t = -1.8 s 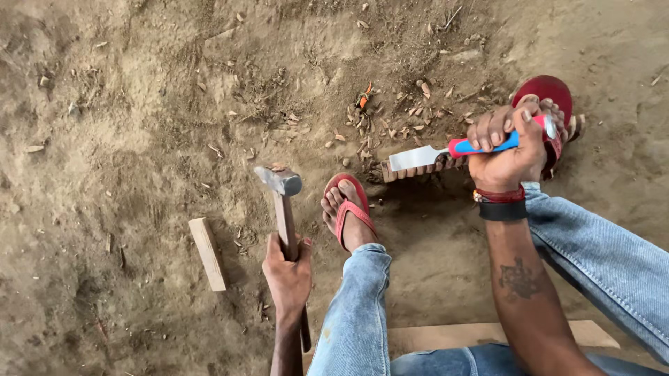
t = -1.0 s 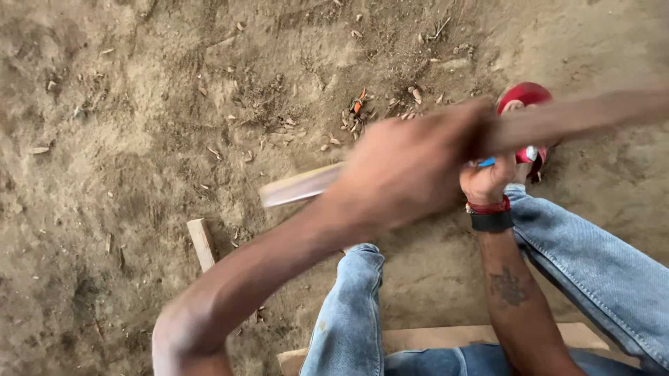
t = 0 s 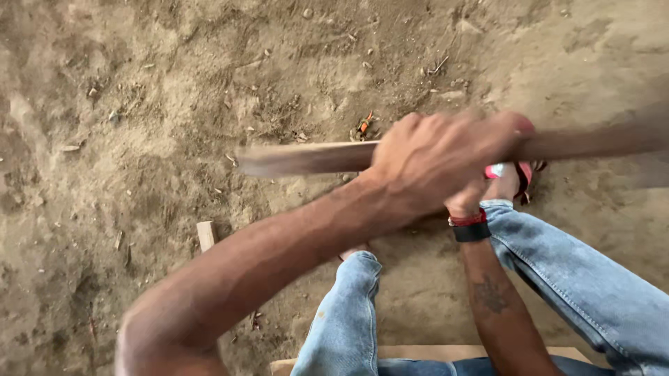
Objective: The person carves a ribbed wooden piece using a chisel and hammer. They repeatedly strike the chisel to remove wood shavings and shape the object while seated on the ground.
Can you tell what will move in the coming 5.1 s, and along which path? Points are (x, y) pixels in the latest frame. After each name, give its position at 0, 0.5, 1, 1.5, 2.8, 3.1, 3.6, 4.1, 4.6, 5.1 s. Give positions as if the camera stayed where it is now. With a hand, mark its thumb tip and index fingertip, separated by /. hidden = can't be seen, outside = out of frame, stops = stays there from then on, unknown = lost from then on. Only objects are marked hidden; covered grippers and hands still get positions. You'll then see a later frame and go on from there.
wooden-handled hammer: (491, 147) (412, 145) (360, 174) (356, 184) (432, 159) (443, 157) (404, 166) (478, 153) (397, 189) (350, 161)
chisel with red and blue handle: (487, 172) (461, 167) (429, 176) (491, 179) (475, 183) (470, 182) (463, 182) (462, 179) (473, 159) (486, 152)
left hand: (483, 153)/(543, 126) (471, 151)/(465, 133) (381, 173)/(380, 162) (357, 199)/(346, 177) (403, 177)/(410, 160) (488, 177)/(485, 164) (444, 161)/(447, 146) (437, 171)/(434, 167) (423, 184)/(426, 165) (345, 180)/(338, 163)
right hand: (478, 141)/(470, 136) (483, 126)/(474, 132) (445, 145)/(438, 158) (536, 154)/(529, 165) (515, 147)/(503, 169) (520, 153)/(498, 125) (490, 147)/(483, 138) (472, 148)/(473, 134) (476, 141)/(468, 130) (538, 104)/(527, 122)

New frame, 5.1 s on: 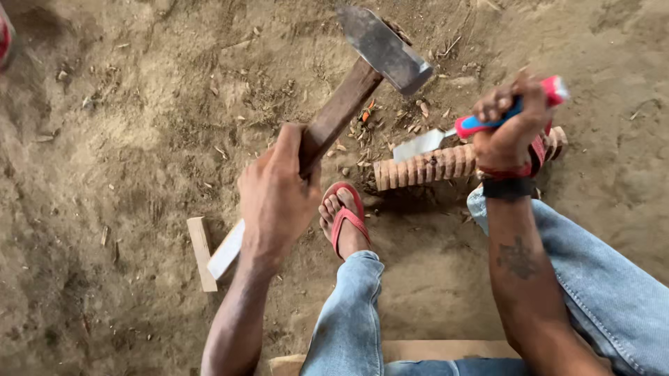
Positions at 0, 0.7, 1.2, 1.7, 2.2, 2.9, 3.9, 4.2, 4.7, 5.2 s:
wooden-handled hammer: (319, 138) (337, 169) (413, 114) (396, 124) (413, 117) (285, 165) (359, 160) (501, 115) (457, 140) (375, 146)
chisel with red and blue handle: (476, 123) (454, 147) (503, 141) (458, 153) (422, 151) (458, 125) (453, 152) (518, 143) (504, 150) (449, 158)
left hand: (314, 160)/(304, 141) (340, 190)/(327, 168) (500, 122)/(512, 93) (452, 127)/(454, 104) (373, 134)/(380, 118) (298, 177)/(281, 166) (368, 172)/(354, 152) (492, 124)/(509, 91) (490, 146)/(502, 124) (436, 142)/(432, 125)
right hand: (537, 63)/(523, 86) (493, 99)/(488, 113) (504, 113)/(493, 88) (478, 115)/(466, 100) (418, 123)/(413, 113) (517, 81)/(500, 99) (491, 110)/(485, 129) (490, 113)/(489, 100) (494, 113)/(488, 90) (491, 120)/(476, 101)

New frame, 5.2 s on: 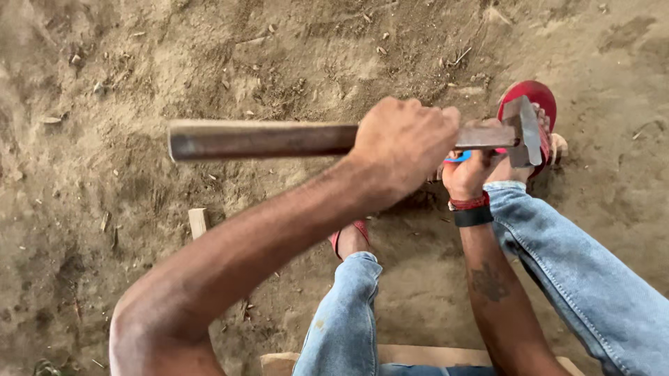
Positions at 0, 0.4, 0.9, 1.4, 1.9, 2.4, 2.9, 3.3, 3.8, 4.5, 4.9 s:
wooden-handled hammer: (387, 139) (379, 156) (320, 143) (336, 156) (451, 104) (436, 93) (388, 114) (443, 103) (472, 135) (375, 162) (345, 149)
chisel with red and blue handle: (456, 158) (456, 147) (457, 133) (451, 140) (458, 142) (460, 138) (454, 151) (452, 158) (442, 162) (427, 167) (463, 134)
left hand: (447, 138)/(444, 120) (390, 149)/(382, 140) (316, 161)/(304, 150) (335, 177)/(322, 157) (441, 103)/(440, 94) (414, 107)/(418, 76) (371, 141)/(358, 117) (417, 124)/(414, 97) (491, 127)/(508, 106) (369, 163)/(376, 150) (334, 174)/(330, 141)
right hand: (500, 122)/(485, 104) (405, 123)/(420, 111) (493, 90)/(486, 98) (487, 95)/(480, 109) (481, 93)/(478, 109) (498, 101)/(489, 116) (497, 115)/(488, 131) (489, 124)/(484, 141) (470, 130)/(475, 123) (440, 128)/(461, 117) (524, 110)/(509, 116)

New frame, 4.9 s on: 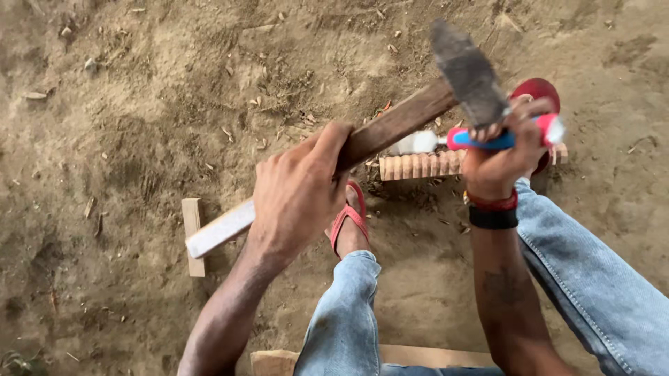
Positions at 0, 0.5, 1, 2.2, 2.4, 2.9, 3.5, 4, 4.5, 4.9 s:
wooden-handled hammer: (361, 146) (359, 165) (493, 188) (446, 199) (402, 188) (411, 167) (356, 162) (356, 166) (371, 163) (492, 101)
chisel with red and blue handle: (470, 139) (452, 180) (411, 181) (457, 203) (466, 207) (445, 176) (461, 156) (457, 156) (458, 151) (469, 152)
left hand: (347, 171)/(346, 137) (354, 186)/(354, 154) (527, 190)/(534, 176) (475, 204)/(494, 190) (439, 192)/(449, 169) (385, 174)/(393, 160) (345, 177)/(349, 152) (346, 179)/(350, 156) (360, 176)/(363, 154) (462, 117)/(475, 80)
right hand: (532, 120)/(516, 124) (485, 165)/(479, 174) (490, 169)/(486, 141) (463, 179)/(470, 167) (471, 178)/(478, 165) (477, 146)/(479, 149) (497, 122)/(502, 130) (503, 117)/(502, 131) (506, 108)/(497, 104) (514, 102)/(499, 121)

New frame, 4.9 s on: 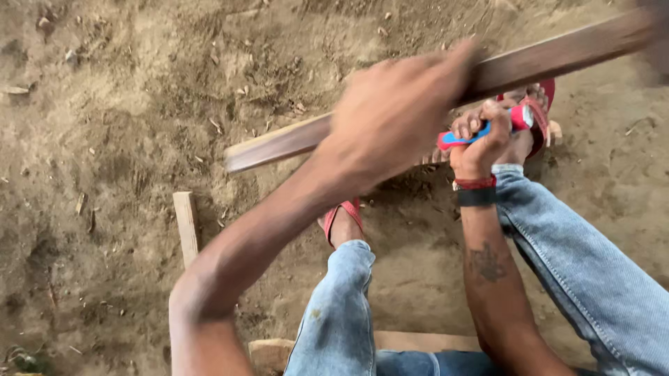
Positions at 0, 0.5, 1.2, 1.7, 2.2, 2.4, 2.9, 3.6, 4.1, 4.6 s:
wooden-handled hammer: (476, 84) (488, 105) (464, 108) (364, 138) (352, 131) (332, 128) (305, 135) (249, 194) (220, 230) (235, 227)
chisel with red and blue handle: (458, 138) (471, 133) (490, 126) (434, 137) (431, 135) (455, 102) (449, 117) (372, 117) (312, 181) (309, 179)
left hand: (445, 101)/(458, 61) (514, 116)/(516, 99) (466, 117)/(463, 92) (406, 129)/(407, 109) (361, 128)/(367, 112) (325, 134)/(330, 118) (304, 147)/(297, 134) (265, 200)/(249, 204) (239, 225)/(227, 222) (253, 222)/(241, 219)
right hand: (503, 84)/(489, 105) (501, 93)/(482, 60) (516, 103)/(471, 65) (441, 107)/(458, 85) (461, 86)/(458, 95) (530, 63)/(520, 78) (477, 79)/(490, 76) (351, 105)/(351, 92) (243, 211)/(268, 189) (246, 190)/(265, 183)

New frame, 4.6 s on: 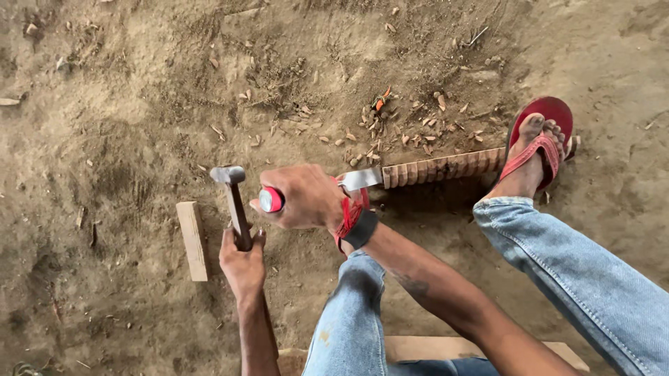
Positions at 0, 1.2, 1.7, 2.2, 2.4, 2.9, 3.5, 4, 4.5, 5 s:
wooden-handled hammer: (243, 238) (248, 267) (185, 268) (187, 272) (251, 264) (207, 270) (260, 245) (214, 261) (245, 251) (222, 250)
chisel with red and blue handle: (319, 189) (321, 183) (322, 186) (324, 186) (328, 186) (333, 186) (341, 180) (324, 178) (332, 171) (346, 208)
left hand: (260, 232)/(248, 229) (262, 251)/(255, 254) (227, 255)/(224, 262) (241, 258)/(236, 257) (263, 257)/(254, 259) (237, 257)/(233, 269) (268, 250)/(258, 251) (234, 253)/(227, 258) (264, 246)/(253, 252) (247, 247)/(236, 250)
right hand: (255, 204)/(274, 194) (270, 197)/(272, 184) (276, 201)/(281, 192) (280, 204)/(284, 194) (281, 202)/(284, 191) (290, 204)/(300, 192) (296, 196)/(310, 184) (280, 188)/(284, 178) (291, 181)/(290, 167) (292, 257)/(296, 245)

